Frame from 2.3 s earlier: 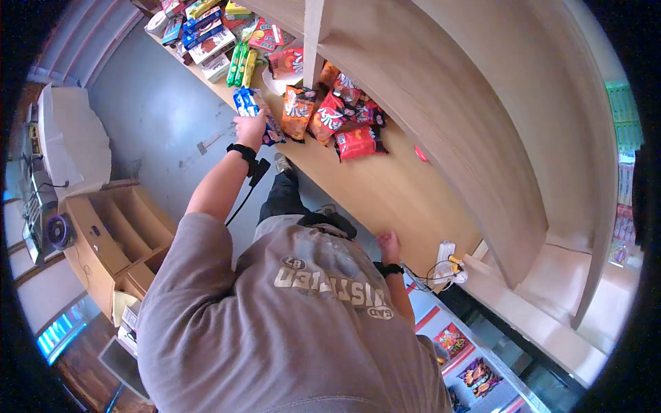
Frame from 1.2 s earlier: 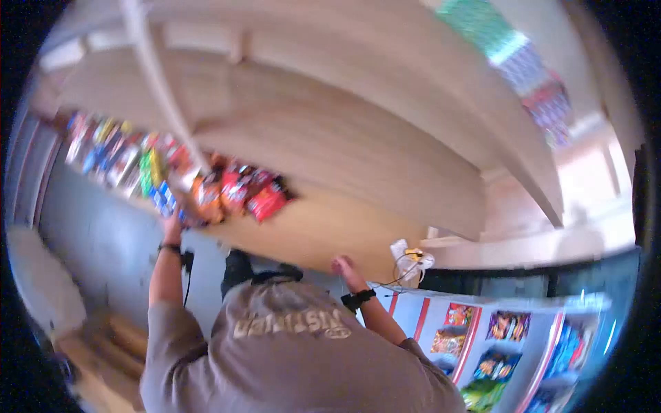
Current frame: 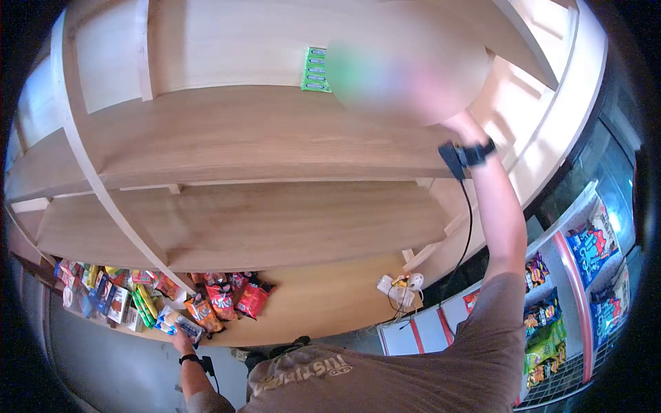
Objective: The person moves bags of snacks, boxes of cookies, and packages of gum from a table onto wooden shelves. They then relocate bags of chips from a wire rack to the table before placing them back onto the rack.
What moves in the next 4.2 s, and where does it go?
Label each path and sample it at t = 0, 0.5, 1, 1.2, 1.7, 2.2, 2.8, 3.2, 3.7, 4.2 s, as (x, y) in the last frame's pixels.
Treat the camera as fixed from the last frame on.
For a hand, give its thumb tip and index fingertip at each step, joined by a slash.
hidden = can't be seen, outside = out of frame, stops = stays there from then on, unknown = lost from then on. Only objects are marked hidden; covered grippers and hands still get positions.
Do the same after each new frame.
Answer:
green gum pack: (330, 70) (330, 70) (330, 70) (311, 69) (307, 73) (322, 75) (414, 286) (290, 319) (262, 341) (250, 342)
white gum pack: hidden hidden hidden hidden hidden (351, 87) (433, 292) (315, 316) (312, 323) (295, 293)
left hand: (176, 322)/(172, 324) (182, 345)/(178, 349) (193, 365)/(190, 373) (195, 363)/(191, 369) (197, 368)/(192, 373) (216, 365)/(212, 365) (266, 336)/(263, 329) (278, 310)/(292, 313) (251, 340)/(253, 336) (239, 340)/(241, 335)
right hand: (407, 90)/(409, 70) (398, 84)/(396, 59) (360, 83)/(357, 56) (340, 76)/(340, 46) (345, 84)/(343, 55) (370, 101)/(357, 66) (409, 291)/(404, 261) (317, 321)/(310, 317) (305, 321)/(301, 320) (281, 313)/(283, 319)

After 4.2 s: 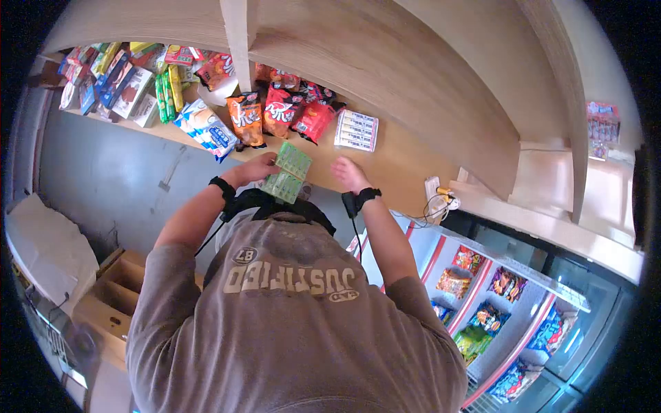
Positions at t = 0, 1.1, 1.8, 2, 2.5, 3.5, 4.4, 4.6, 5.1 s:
green gum pack: (287, 172) (362, 129) (373, 132) stops
pink gum pack: (603, 123) (603, 123) (603, 123) (603, 123) (602, 125) (461, 232) (409, 152) stops
left hand: (281, 170)/(282, 162) (292, 175)/(295, 167) (298, 175)/(297, 169) (301, 174)/(295, 164) (305, 178)/(302, 165) (309, 179)/(304, 170) (307, 179)/(304, 171) (300, 174)/(297, 169) (285, 190)/(282, 184)
right hand: (341, 156)/(334, 161) (367, 137)/(364, 134) (583, 248)/(594, 233) (624, 190)/(632, 184) (608, 139)/(625, 133) (472, 242)/(484, 224) (464, 209)/(454, 194) (591, 231)/(596, 214) (600, 153)/(610, 141)

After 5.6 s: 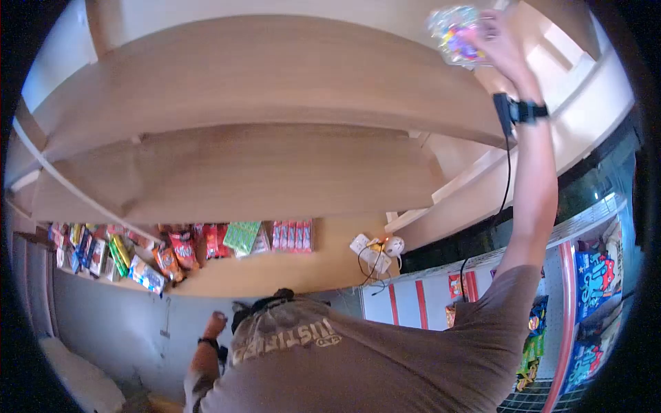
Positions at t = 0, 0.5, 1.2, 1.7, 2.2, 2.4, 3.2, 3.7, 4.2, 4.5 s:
clear plastic candy box: (461, 36) (310, 265) (252, 243) (216, 244) (197, 243) (195, 241) (168, 230) (170, 233) (179, 239) (180, 237)
left hand: (228, 320)/(225, 316) (262, 279)/(269, 265) (249, 247)/(242, 217) (202, 248)/(204, 214) (188, 257)/(178, 217) (184, 255)/(174, 214) (163, 258)/(143, 205) (146, 271)/(144, 198) (168, 256)/(170, 205) (169, 251)/(174, 204)
right hand: (469, 35)/(481, 15) (319, 260)/(313, 225) (258, 261)/(272, 210) (220, 263)/(225, 210) (184, 256)/(200, 219) (188, 255)/(196, 217) (165, 237)/(181, 207) (163, 261)/(178, 192) (173, 262)/(175, 207) (174, 256)/(178, 206)

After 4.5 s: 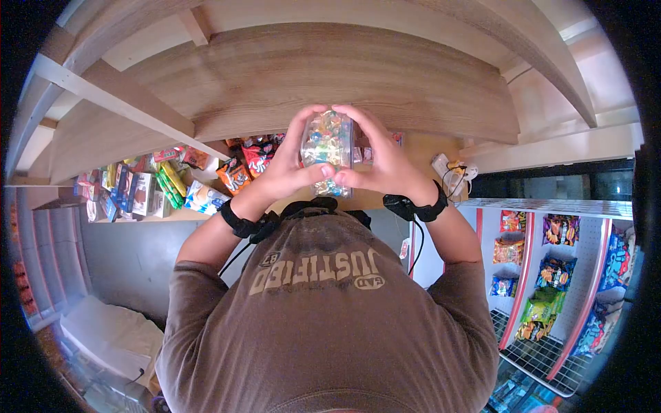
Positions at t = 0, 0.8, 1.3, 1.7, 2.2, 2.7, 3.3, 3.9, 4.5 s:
clear plastic candy box: (328, 151) (358, 166) (356, 194) (320, 195) (294, 187) stops
left hand: (335, 172)/(324, 108) (336, 195)/(334, 116) (296, 200)/(298, 190) (302, 203)/(302, 195) (287, 208)/(276, 193) (325, 220)/(317, 217) (423, 263)/(423, 253) (533, 280)/(545, 269) (568, 232)/(567, 214)
right hand: (338, 179)/(342, 110) (365, 203)/(372, 125) (352, 190)/(360, 177) (309, 188)/(312, 189) (297, 191)/(293, 191) (382, 214)/(378, 219) (527, 309)/(529, 307) (541, 295)/(541, 300) (557, 270)/(557, 271)

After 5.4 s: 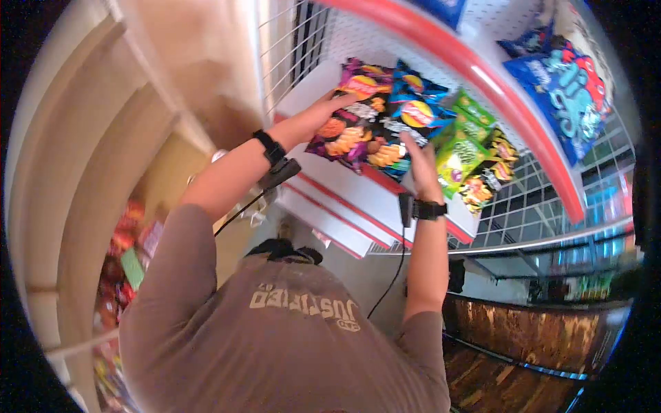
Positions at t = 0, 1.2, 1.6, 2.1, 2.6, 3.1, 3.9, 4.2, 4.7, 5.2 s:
purple chip bags: (349, 117) (145, 237) (160, 214) (160, 205) stops
blue and black chip bags: (407, 124) (169, 208) (176, 180) (177, 171) stops
bunch of green onion ring bags: (461, 153) (461, 153) (461, 153) (461, 153) (461, 153) (454, 154) (345, 153) (180, 208) (113, 254) (124, 244)
left hand: (357, 96)/(363, 95) (136, 226)/(149, 221) (149, 209)/(145, 204) (168, 224)/(168, 226) (288, 223)/(297, 208) (440, 153)/(427, 131) (339, 176)/(338, 133) (193, 212)/(200, 197) (123, 256)/(129, 255) (173, 257)/(166, 253)
right hand: (404, 133)/(411, 122) (152, 217)/(156, 206) (163, 204)/(172, 183) (226, 220)/(228, 213) (456, 177)/(469, 181) (460, 152)/(474, 144) (350, 191)/(379, 157) (205, 215)/(208, 196) (129, 239)/(133, 230) (227, 233)/(230, 232)

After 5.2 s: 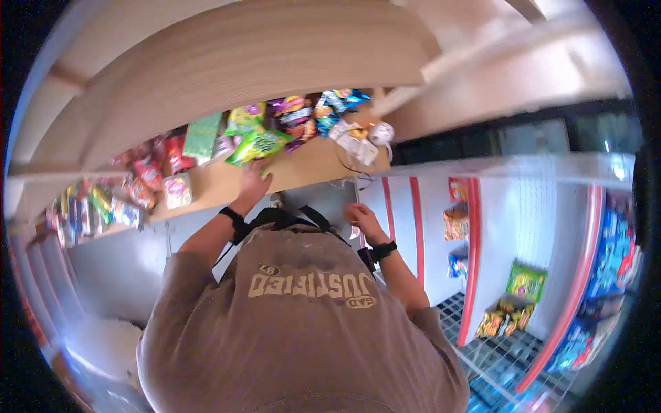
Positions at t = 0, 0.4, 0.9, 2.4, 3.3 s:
bunch of green onion ring bags: (253, 136) (319, 173) stops
green onion ring bag: (526, 281) (526, 281) (526, 281) (526, 281) (533, 244)
yellow and black chip bags: (504, 319) (504, 319) (506, 318) (506, 286) (516, 284)
left hand: (270, 173)/(265, 163) (275, 177)/(267, 170) (299, 192)/(291, 187) (521, 268)/(531, 254) (537, 271)/(545, 253)
right hand: (350, 207)/(347, 204) (442, 262)/(439, 254) (504, 325)/(502, 330) (524, 291)/(526, 285) (531, 293)/(530, 283)

